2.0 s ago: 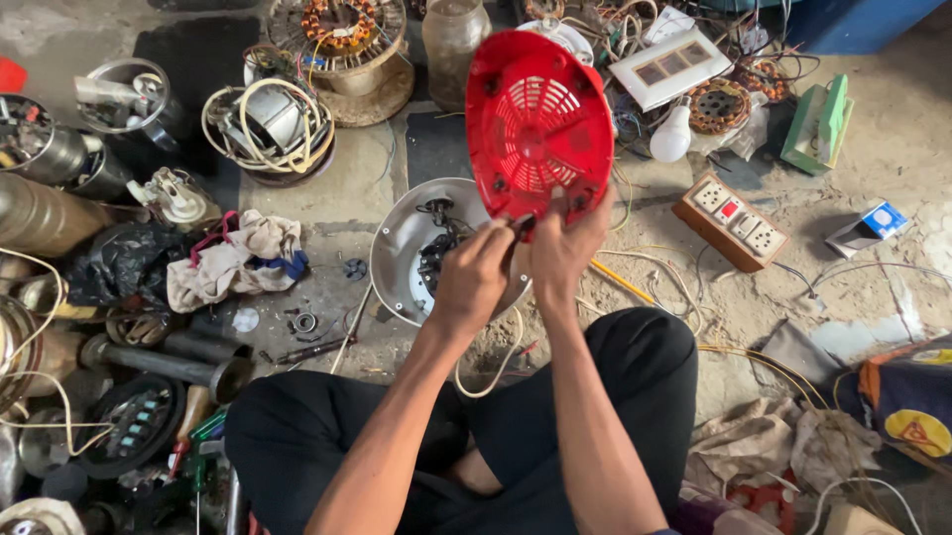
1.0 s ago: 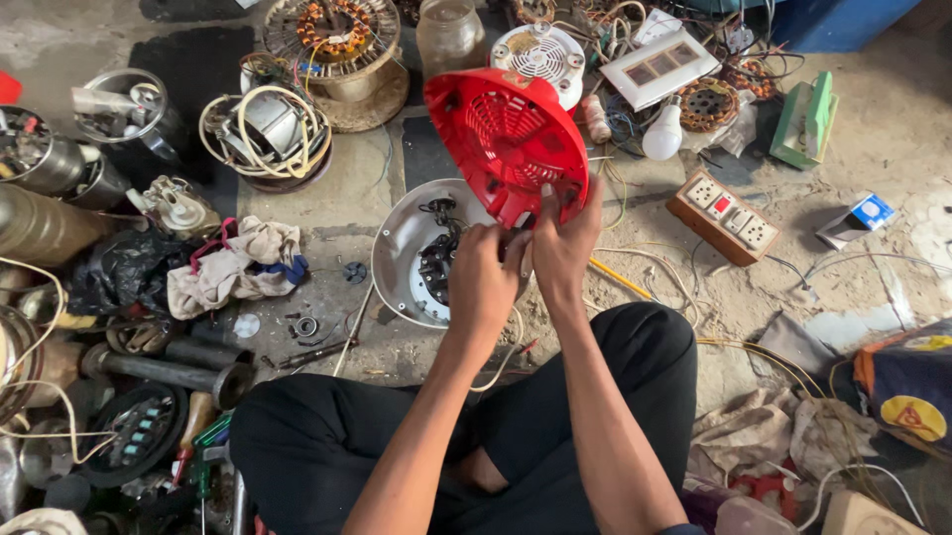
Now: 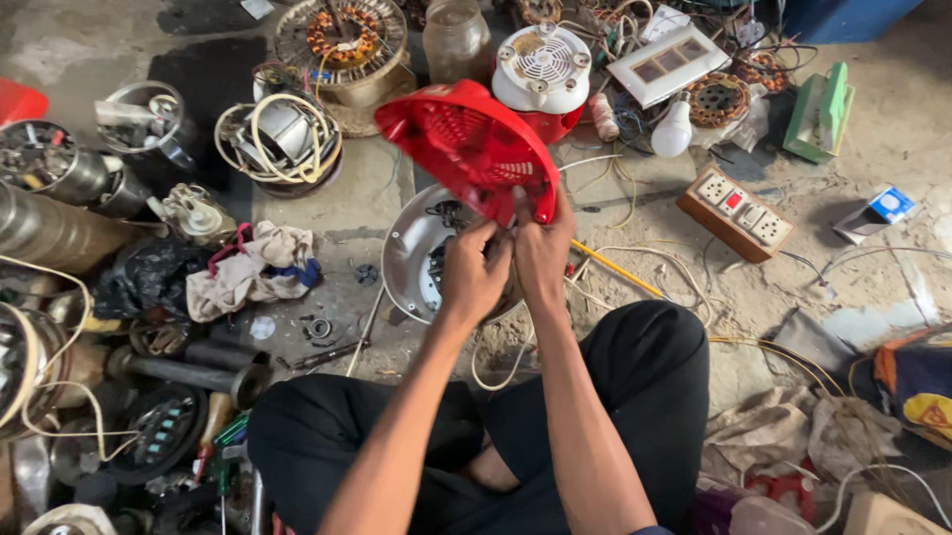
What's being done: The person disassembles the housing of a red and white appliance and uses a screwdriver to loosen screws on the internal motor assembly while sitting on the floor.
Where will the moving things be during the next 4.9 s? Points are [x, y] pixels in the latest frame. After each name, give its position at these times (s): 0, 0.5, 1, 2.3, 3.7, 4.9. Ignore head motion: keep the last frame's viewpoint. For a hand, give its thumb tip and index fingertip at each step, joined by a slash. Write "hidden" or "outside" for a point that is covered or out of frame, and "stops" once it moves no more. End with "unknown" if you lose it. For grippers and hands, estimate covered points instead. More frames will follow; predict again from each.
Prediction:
red vented plastic base cover: [470, 152] [465, 149] [534, 121] [558, 109] [387, 75] [408, 185]
left hand: [509, 240]/[505, 234] [510, 235]/[499, 241] [491, 222]/[493, 234] [512, 241]/[509, 249] [300, 385]/[290, 364] [305, 359]/[293, 356]
right hand: [519, 188]/[526, 169] [516, 184]/[521, 166] [559, 164]/[563, 158] [586, 162]/[593, 157] [450, 62]/[434, 88] [506, 159]/[497, 172]

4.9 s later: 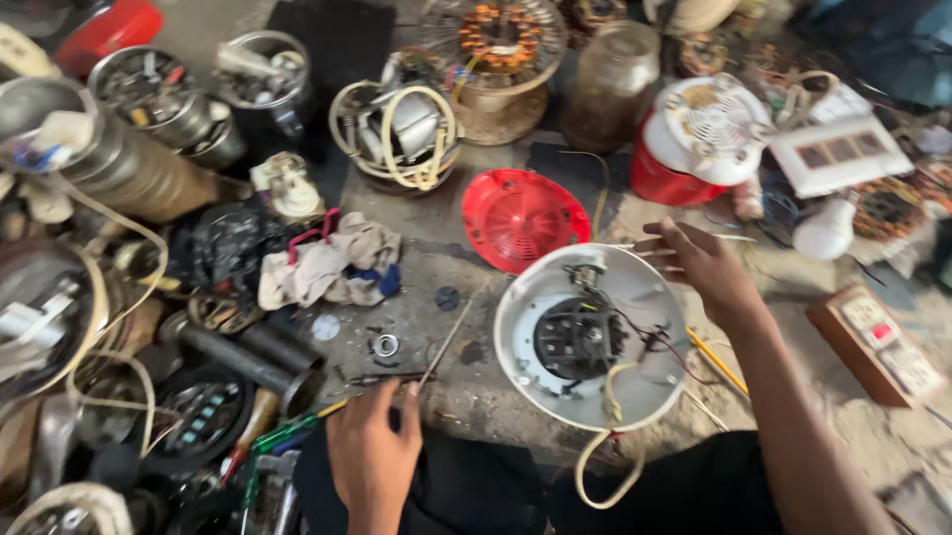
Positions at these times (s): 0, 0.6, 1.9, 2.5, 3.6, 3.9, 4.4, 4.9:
white mixer housing with motor and wiring: [589, 336] [587, 328] [610, 325] [613, 324] [596, 324] stops
left hand: [409, 388]/[394, 378] [620, 272]/[580, 275] [608, 325]/[593, 278] [596, 302]/[585, 268] [603, 334]/[582, 322] [603, 336]/[583, 330] [607, 335]/[585, 326] [537, 307]/[542, 301]
right hand: [668, 229]/[645, 235] [686, 316]/[665, 302] [690, 305]/[664, 298] [694, 305]/[665, 299] [604, 318]/[609, 244] [605, 296]/[618, 237] [611, 302]/[608, 263] [633, 314]/[630, 293]

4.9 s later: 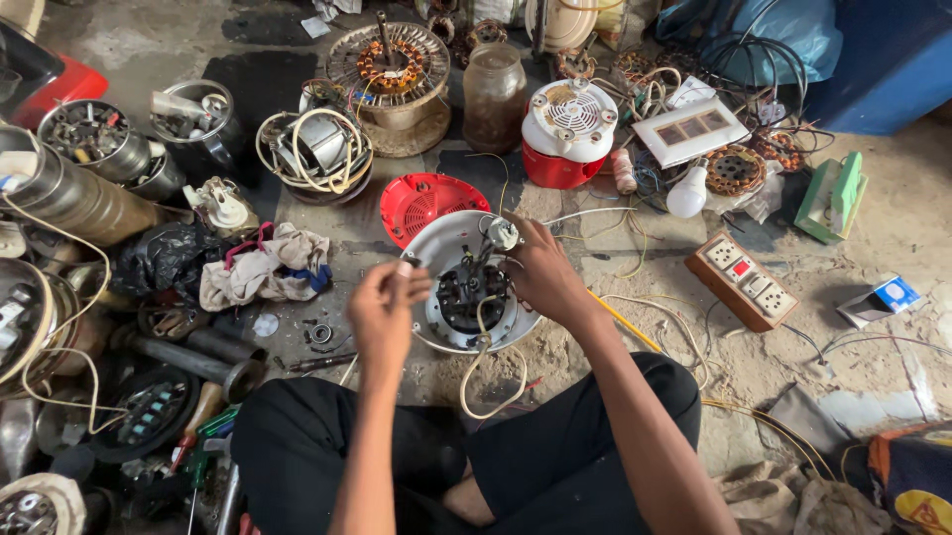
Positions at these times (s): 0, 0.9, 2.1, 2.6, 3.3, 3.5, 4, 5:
left hand: [405, 265]/[414, 262] [507, 393]/[504, 396] [554, 393]/[551, 376] [507, 322]/[512, 291] [480, 305]/[477, 288] [457, 280]/[450, 269] [444, 271]/[451, 277] [466, 281]/[463, 263]
right hand: [503, 267]/[500, 251] [510, 410]/[500, 392] [575, 291]/[569, 281] [532, 298]/[532, 282] [522, 303]/[523, 291] [520, 306]/[521, 299] [540, 283]/[536, 263] [484, 314]/[490, 283]

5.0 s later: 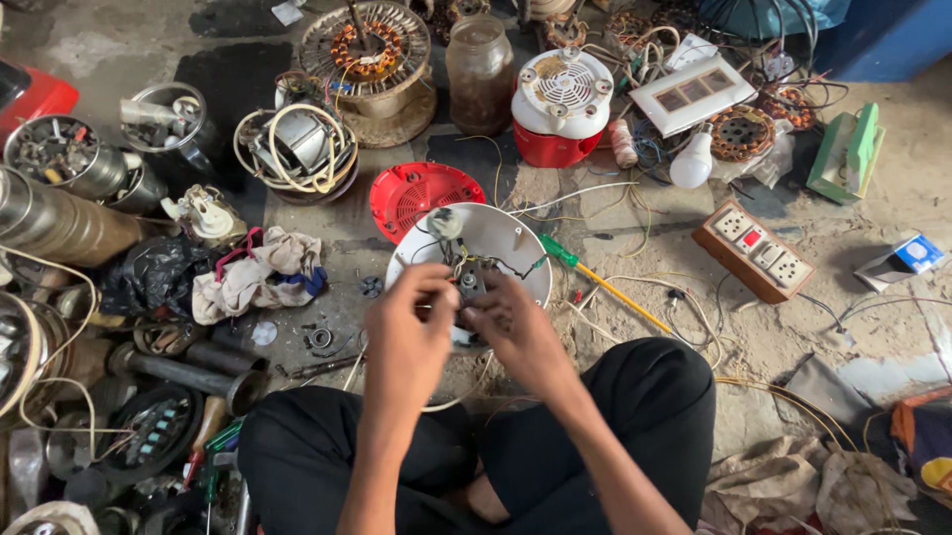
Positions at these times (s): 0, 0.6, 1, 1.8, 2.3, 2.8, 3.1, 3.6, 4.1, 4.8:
white mixer housing with motor and wiring: [469, 275] [469, 275] [469, 275] [469, 275] [469, 275] [469, 275] [469, 275] [469, 275] [469, 275] [477, 292]
left hand: [452, 287]/[448, 267] [474, 324]/[458, 312] [432, 300]/[429, 307] [440, 302]/[430, 313] [435, 316]/[417, 308] [386, 343]/[377, 342] [395, 344]/[364, 308] [399, 342]/[399, 326] [361, 314]/[371, 294] [388, 327]/[401, 320]
right hand: [476, 316]/[480, 283] [502, 301]/[495, 291] [493, 303]/[490, 292] [528, 282]/[534, 243] [532, 278]/[531, 263] [535, 283]/[533, 270] [555, 271]/[556, 260] [576, 261]/[578, 253] [573, 235]/[574, 227] [528, 258]/[542, 234]

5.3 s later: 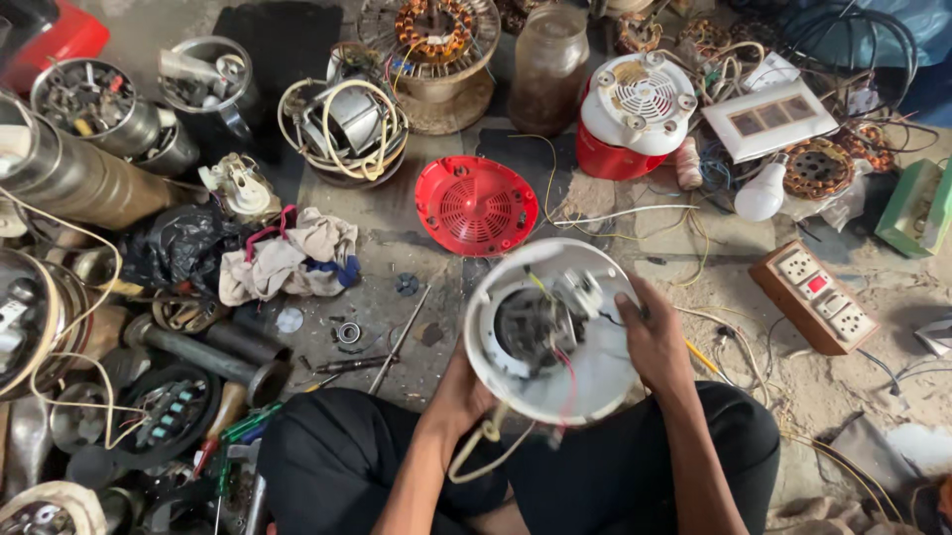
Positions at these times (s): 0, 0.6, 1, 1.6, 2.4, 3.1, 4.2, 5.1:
white mixer housing with motor and wiring: [553, 331] [562, 355] [531, 317] [566, 330] [504, 304] [569, 289] [495, 294] [507, 300]
left hand: [467, 331]/[503, 328] [471, 320]/[509, 313] [426, 335]/[455, 315] [600, 368]/[532, 337] [415, 305]/[437, 282] [480, 319]/[506, 307] [462, 342]/[467, 345] [452, 347]/[446, 329]
right hand: [618, 299]/[621, 276] [618, 292]/[605, 279] [634, 298]/[600, 283] [549, 301]/[525, 289] [603, 331]/[591, 327] [653, 322]/[632, 330] [718, 353]/[641, 320] [618, 345]/[608, 330]

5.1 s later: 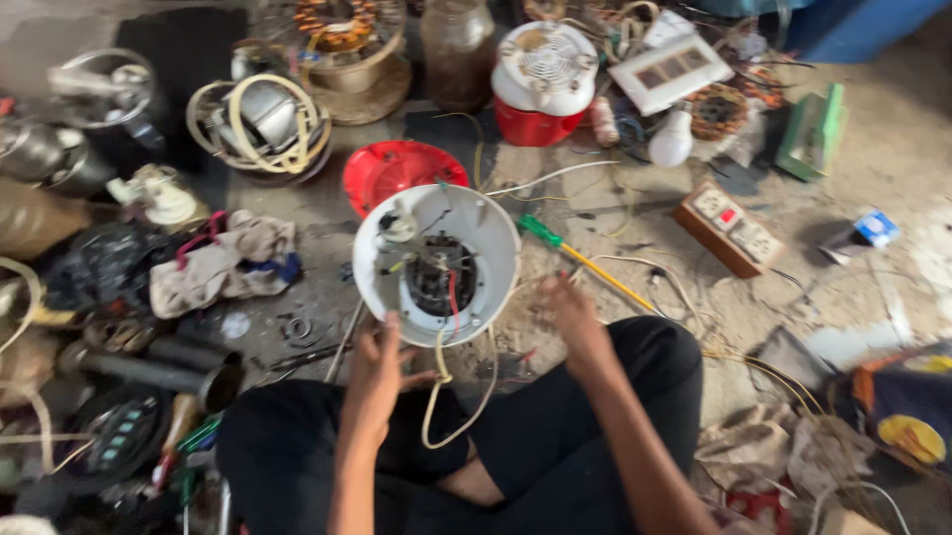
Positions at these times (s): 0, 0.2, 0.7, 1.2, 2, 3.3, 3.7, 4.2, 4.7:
white mixer housing with motor and wiring: [436, 265] [439, 272] [459, 268] [468, 253] [469, 256] [461, 255] [449, 253] stops
long screwdriver with green handle and yellow shaft: [592, 267] [592, 267] [612, 266] [753, 223] [605, 260] [534, 229] [527, 238] [518, 231] [511, 236]
left hand: [388, 317]/[384, 305] [410, 327]/[387, 289] [386, 276]/[387, 258] [391, 258]/[390, 255] [391, 254]/[395, 229] [388, 253]/[386, 226] [531, 265]/[531, 241] [511, 265]/[507, 256] [523, 264]/[534, 233]
right hand: [552, 296]/[544, 285] [561, 238]/[561, 224] [567, 226]/[572, 219] [816, 242]/[807, 215] [612, 265]/[684, 214] [570, 148]/[548, 204] [553, 165]/[508, 219] [493, 247]/[500, 224] [505, 253]/[507, 228]

